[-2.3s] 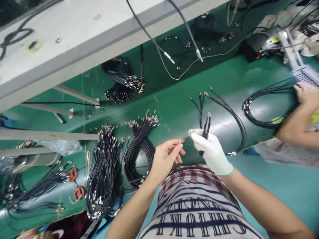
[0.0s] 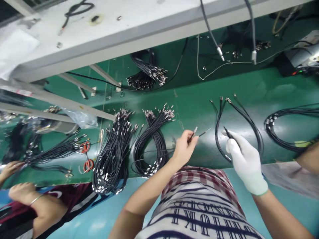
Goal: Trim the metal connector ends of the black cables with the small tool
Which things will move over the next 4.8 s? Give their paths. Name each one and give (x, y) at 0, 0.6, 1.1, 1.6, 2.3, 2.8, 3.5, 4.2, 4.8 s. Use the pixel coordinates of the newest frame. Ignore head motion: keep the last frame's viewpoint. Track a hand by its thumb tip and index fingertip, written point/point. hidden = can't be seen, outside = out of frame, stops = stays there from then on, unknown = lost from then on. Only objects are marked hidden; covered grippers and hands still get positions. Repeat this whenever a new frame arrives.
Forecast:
black utility knife: (229, 134) (212, 133) (193, 136) (172, 146) (164, 151) (160, 148) (169, 137) (164, 150) (155, 156)
black cables with metal connectors: hidden (154, 121) (155, 128) (143, 145) (143, 149) (143, 151) (143, 149) (144, 151) (143, 153)
left hand: (197, 138)/(195, 137) (157, 123)/(156, 122) (155, 131)/(158, 131) (142, 147)/(151, 147) (144, 152)/(145, 148) (145, 154)/(145, 152) (143, 152)/(149, 150) (144, 155)/(145, 150) (144, 155)/(145, 151)
right hand: (231, 140)/(225, 133) (211, 138)/(208, 138) (192, 141)/(189, 137) (170, 149)/(166, 143) (159, 154)/(161, 143) (157, 153)/(163, 142) (156, 141)/(157, 134) (159, 157)/(159, 163) (154, 161)/(160, 176)

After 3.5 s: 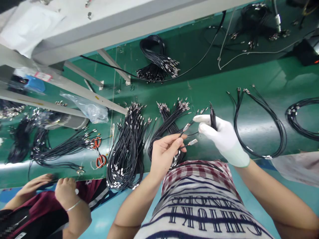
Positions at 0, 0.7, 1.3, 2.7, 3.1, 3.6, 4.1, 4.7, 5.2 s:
black utility knife: (213, 121) (207, 135) (194, 143) (209, 136) (214, 132) (195, 140) (216, 129) (211, 132) (219, 126)
black cables with metal connectors: (181, 135) (183, 138) (183, 139) (179, 137) (179, 137) (175, 136) (135, 110) hidden hidden
bunch of black cables with metal connectors: hidden hidden hidden hidden hidden hidden hidden (171, 120) (186, 119)
left hand: (184, 138)/(186, 137) (184, 141)/(185, 136) (183, 142)/(185, 137) (180, 140)/(180, 141) (181, 143)/(179, 142) (178, 141)/(177, 142) (140, 102)/(138, 103) (173, 120)/(173, 119) (186, 122)/(185, 117)
right hand: (199, 125)/(194, 120) (204, 142)/(200, 150) (196, 147)/(201, 164) (194, 144)/(196, 150) (213, 135)/(200, 137) (193, 143)/(194, 140) (216, 134)/(211, 133) (212, 135)/(207, 138) (218, 129)/(210, 130)

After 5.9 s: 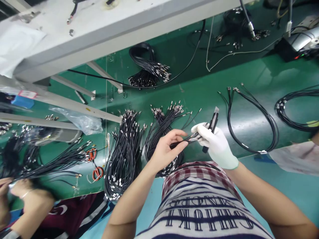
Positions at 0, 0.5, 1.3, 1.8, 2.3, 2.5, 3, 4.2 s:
black utility knife: (212, 127) (218, 128) (198, 140) (196, 143) (194, 143) (205, 135) (204, 135) (206, 138)
bunch of black cables with metal connectors: (182, 141) (184, 149) (184, 155) (185, 155) (184, 157) (184, 158) (184, 157) (182, 161)
left hand: (187, 142)/(186, 137) (180, 141)/(182, 141) (180, 146)/(183, 140) (178, 145)/(182, 140) (179, 146)/(181, 142) (179, 146)/(182, 143) (178, 146)/(182, 143) (180, 146)/(182, 150)
right hand: (198, 125)/(191, 131) (221, 123)/(205, 127) (201, 145)/(197, 146) (199, 148)/(190, 141) (194, 147)/(189, 140) (199, 140)/(195, 134) (200, 139)/(195, 134) (194, 143)/(194, 141)

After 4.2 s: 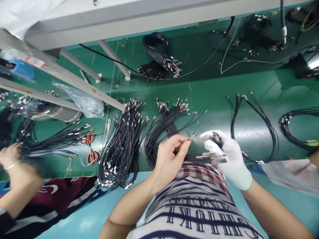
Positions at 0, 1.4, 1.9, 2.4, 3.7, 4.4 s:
black utility knife: (217, 139) (200, 143) (205, 141) (203, 143) (200, 141) (203, 144)
right hand: (204, 142)/(203, 140) (198, 146)/(206, 156) (205, 145)/(204, 149) (196, 148)/(199, 145) (202, 143)/(203, 152) (204, 146)/(206, 155)

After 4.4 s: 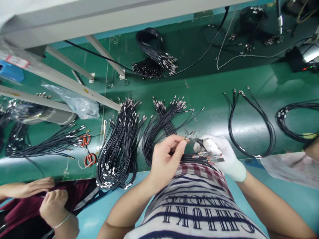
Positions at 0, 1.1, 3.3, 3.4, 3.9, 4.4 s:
black utility knife: (199, 141) (230, 138) (241, 145) (251, 145) (230, 143) (227, 144)
bunch of black cables with metal connectors: (187, 158) (187, 145) (190, 140) (193, 142) (191, 145) (193, 150)
left hand: (186, 143)/(188, 146) (193, 146)/(192, 145) (197, 146)/(186, 138) (201, 147)/(192, 142) (198, 146)/(194, 149) (203, 150)/(201, 152)
right hand: (200, 144)/(203, 153) (208, 138)/(207, 138) (243, 132)/(225, 133) (249, 130)/(228, 130) (214, 140)/(209, 138) (208, 144)/(204, 143)

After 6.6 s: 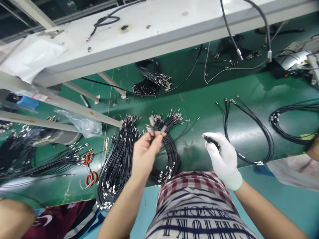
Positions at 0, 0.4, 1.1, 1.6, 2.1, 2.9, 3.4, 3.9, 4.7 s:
black utility knife: (212, 141) (212, 137) (206, 136) (209, 136) (204, 140) (171, 142) (179, 140) (188, 134) (192, 139)
bunch of black cables with metal connectors: (152, 136) (135, 121) hidden hidden hidden hidden hidden hidden hidden
black cables with metal connectors: hidden hidden (164, 122) (163, 125) (164, 136) (162, 143) (163, 144) (163, 143) (167, 146)
left hand: (161, 135)/(162, 134) (148, 114)/(143, 110) (168, 122)/(168, 123) (169, 125)/(168, 123) (166, 134)/(167, 134) (163, 141)/(165, 142) (167, 141)/(165, 143) (167, 141)/(165, 143) (171, 146)/(170, 146)
right hand: (208, 143)/(202, 137) (211, 139)/(207, 136) (206, 137)/(202, 135) (210, 137)/(204, 135) (204, 135)/(196, 137) (175, 139)/(174, 144) (178, 143)/(175, 140) (183, 137)/(181, 133) (192, 138)/(186, 140)

